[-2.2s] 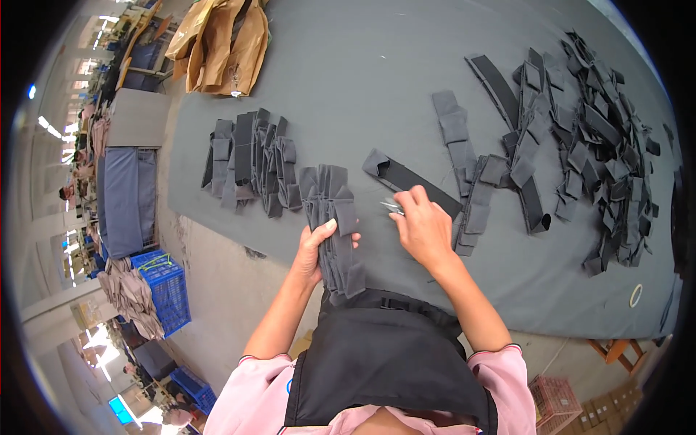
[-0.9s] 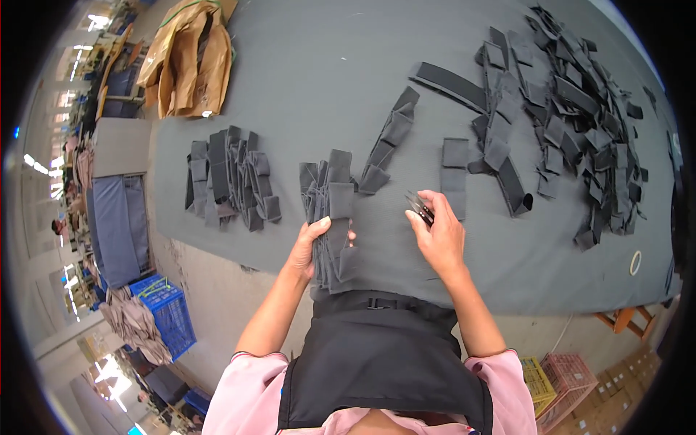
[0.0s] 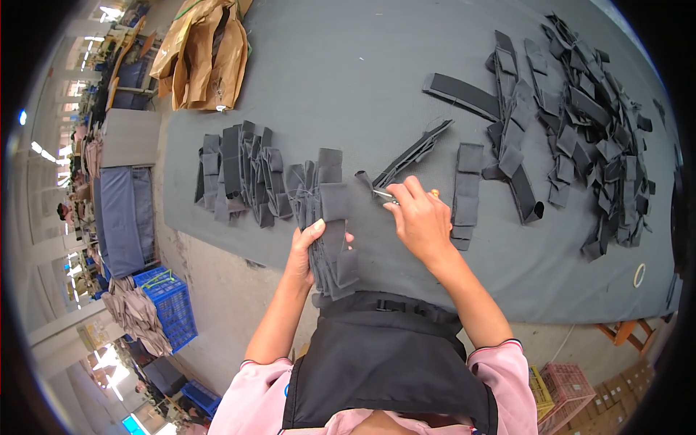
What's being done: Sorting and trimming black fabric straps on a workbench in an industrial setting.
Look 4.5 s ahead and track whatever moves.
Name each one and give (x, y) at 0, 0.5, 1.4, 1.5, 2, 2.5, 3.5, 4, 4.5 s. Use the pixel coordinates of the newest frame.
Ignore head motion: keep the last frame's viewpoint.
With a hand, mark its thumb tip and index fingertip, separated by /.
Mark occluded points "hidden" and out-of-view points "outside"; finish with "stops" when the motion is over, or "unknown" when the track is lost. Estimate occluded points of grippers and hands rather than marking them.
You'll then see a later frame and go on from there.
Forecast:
thread snips with orange cord: (388, 196) (369, 184) (424, 208) (428, 207) (457, 226) (406, 187) (394, 191) (402, 223) (428, 233)
bundle of black straps: (324, 223) (311, 230) (230, 188) (225, 171) stops
bundle of black straps: hidden hidden hidden hidden (405, 178) (324, 240) (313, 243) (341, 184) (358, 236)
left hand: (318, 222)/(338, 219) (307, 236)/(323, 227) (242, 191)/(217, 168) (240, 186)/(201, 154) (411, 193)/(405, 170) (332, 232)/(348, 227) (306, 232)/(327, 232) (345, 199)/(335, 166) (349, 255)/(370, 233)
right hand: (391, 204)/(394, 193) (376, 192)/(377, 182) (411, 213)/(418, 200) (413, 205)/(414, 198) (448, 214)/(440, 214) (403, 195)/(411, 178) (345, 205)/(345, 192) (392, 229)/(399, 215) (417, 224)/(419, 215)

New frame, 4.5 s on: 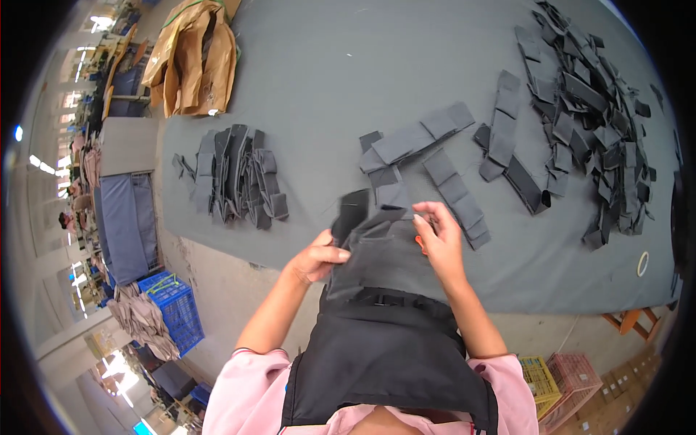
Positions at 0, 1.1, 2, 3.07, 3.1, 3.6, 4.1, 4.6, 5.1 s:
thread snips with orange cord: (424, 228) (380, 204) (399, 237) (413, 243) (411, 244) (415, 240) (385, 247) (391, 227) (392, 237)
bundle of black straps: (353, 234) (366, 277) (385, 284) (387, 293) (388, 293) (366, 286) (363, 295) (322, 224) (351, 229)
black fabric strap: (383, 174) (383, 174) (383, 174) (383, 174) (383, 174) (383, 174) (383, 174) (383, 174) (375, 228)
left hand: (344, 253)/(366, 230) (358, 279)/(376, 268) (366, 292)/(390, 270) (369, 298)/(392, 279) (368, 298)/(393, 280) (353, 302)/(367, 273) (353, 305)/(364, 280) (325, 229)/(333, 217) (345, 228)/(357, 218)
right hand: (413, 219)/(415, 210) (383, 211)/(386, 200) (412, 237)/(410, 235) (425, 246)/(418, 241) (425, 247)/(419, 241) (425, 245)/(423, 237) (397, 253)/(392, 244) (382, 232)/(398, 199) (376, 246)/(375, 233)

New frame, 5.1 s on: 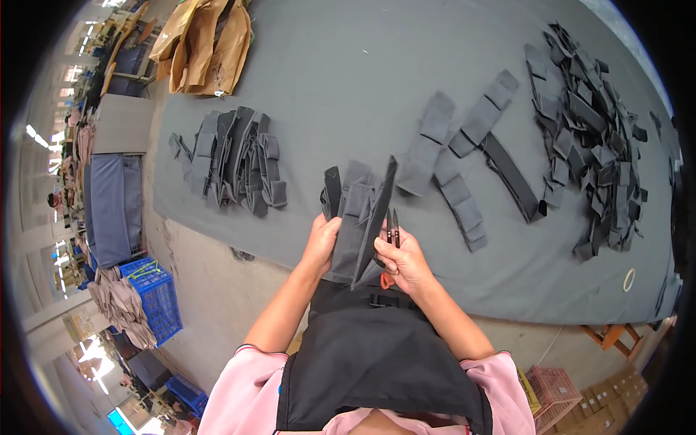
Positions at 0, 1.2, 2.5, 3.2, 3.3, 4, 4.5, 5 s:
thread snips with orange cord: (393, 232) (392, 154) (396, 138) (400, 144) (407, 152) (465, 172) (447, 198) (427, 172)
bundle of black straps: (350, 221) (348, 198) (343, 154) (350, 164) (345, 163) (399, 161) (366, 212) (371, 211)
black fabric strap: (425, 144) (425, 144) (425, 144) (425, 144) (425, 144) (397, 165) hidden hidden
left hand: (344, 220)/(356, 212) (364, 211)/(350, 186) (364, 168)/(350, 146) (369, 186)/(357, 162) (363, 182)/(349, 154) (404, 188)/(416, 174) (372, 228)/(386, 214) (382, 226)/(392, 212)
right hand: (376, 239)/(375, 227) (401, 163)/(402, 153) (399, 145)/(401, 130) (399, 154)/(404, 141) (406, 162)/(413, 150) (475, 159)/(467, 156) (444, 202)/(453, 186) (427, 180)/(432, 169)

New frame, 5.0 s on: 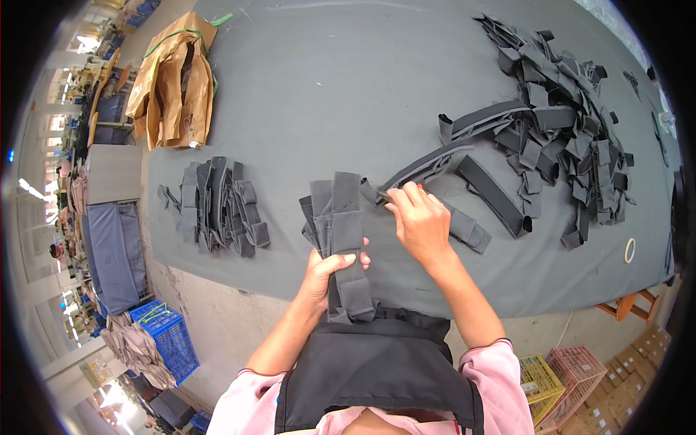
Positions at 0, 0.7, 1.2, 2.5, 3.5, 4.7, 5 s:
thread snips with orange cord: (389, 198) (447, 193) (399, 231) (374, 220) (394, 209) (396, 225) (382, 220)
bundle of black straps: (341, 245) (387, 135) (393, 182) (310, 252) (384, 180) (329, 256) (331, 259)
left hand: (352, 258)/(362, 241) (392, 151)/(372, 111) (409, 208)/(395, 164) (308, 252)/(324, 244) (403, 188)/(395, 162) (337, 263)/(347, 252) (340, 264)/(348, 250)
right hand: (391, 206)/(393, 195) (432, 188)/(431, 185) (392, 224)/(388, 211) (375, 228)/(377, 215) (385, 210)/(396, 191) (400, 232)/(405, 224) (388, 227)/(391, 220)

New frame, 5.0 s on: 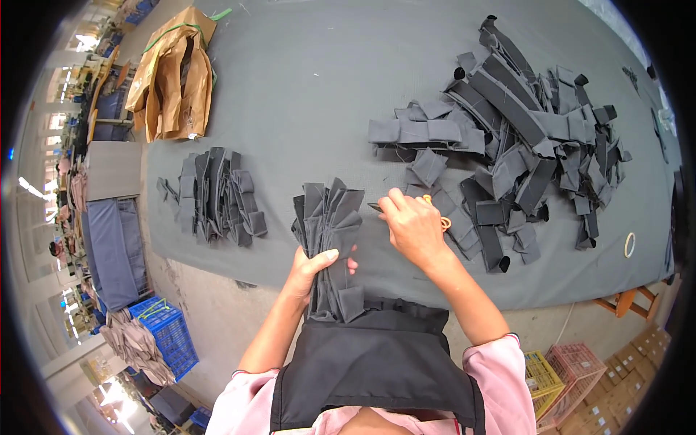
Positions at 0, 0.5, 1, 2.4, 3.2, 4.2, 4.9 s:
thread snips with orange cord: (380, 209) (388, 213) (394, 219) (425, 237) (423, 217) (560, 184) (512, 264)
bundle of black straps: (328, 248) (326, 243) (335, 248) (192, 196) stops
heap of black straps: (522, 144) (522, 144) (522, 144) (522, 144) (522, 144) (585, 151) (532, 157)
left hand: (337, 253)/(345, 240) (333, 248)/(341, 235) (342, 249)/(346, 238) (184, 199)/(168, 189) (321, 183)/(336, 176) unknown
right hand: (385, 216)/(388, 208) (394, 222)/(396, 209) (397, 225)/(396, 209) (412, 230)/(412, 232) (397, 214)/(417, 204) (561, 150)/(558, 135) (502, 261)/(501, 246)

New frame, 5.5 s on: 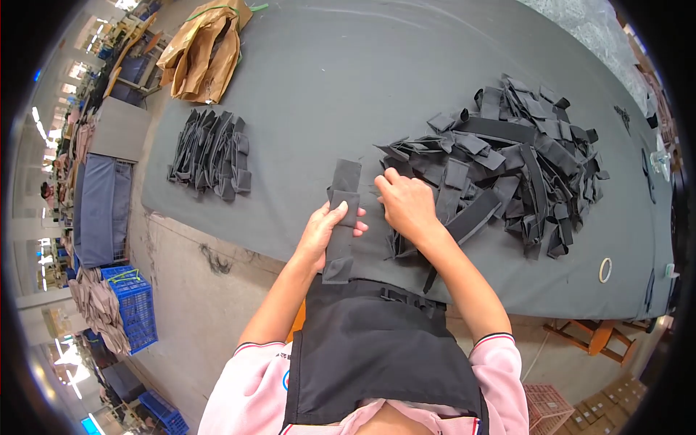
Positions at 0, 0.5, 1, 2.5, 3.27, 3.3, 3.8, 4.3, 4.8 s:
thread snips with orange cord: (381, 196) (378, 194) (403, 230) (375, 223) (396, 218) (394, 217) (398, 236) (356, 223) (353, 223)
bundle of black straps: (341, 221) (340, 222) (363, 220) (349, 202) (336, 196) (336, 197) (333, 204) stops
left hand: (346, 200)/(355, 204) (344, 203)/(354, 206) (370, 205)/(373, 207) (333, 177)/(361, 181) (333, 189)/(344, 191) (334, 194)/(344, 194) (346, 210)/(339, 176) (344, 202)/(337, 180) (344, 198)/(341, 197)
right hand: (382, 196)/(384, 186) (385, 202)/(384, 190) (395, 232)/(410, 215) (369, 224)/(375, 211) (392, 220)/(396, 201) (392, 220)/(396, 201) (397, 246)/(404, 229) (359, 230)/(362, 222) (360, 230)/(358, 222)

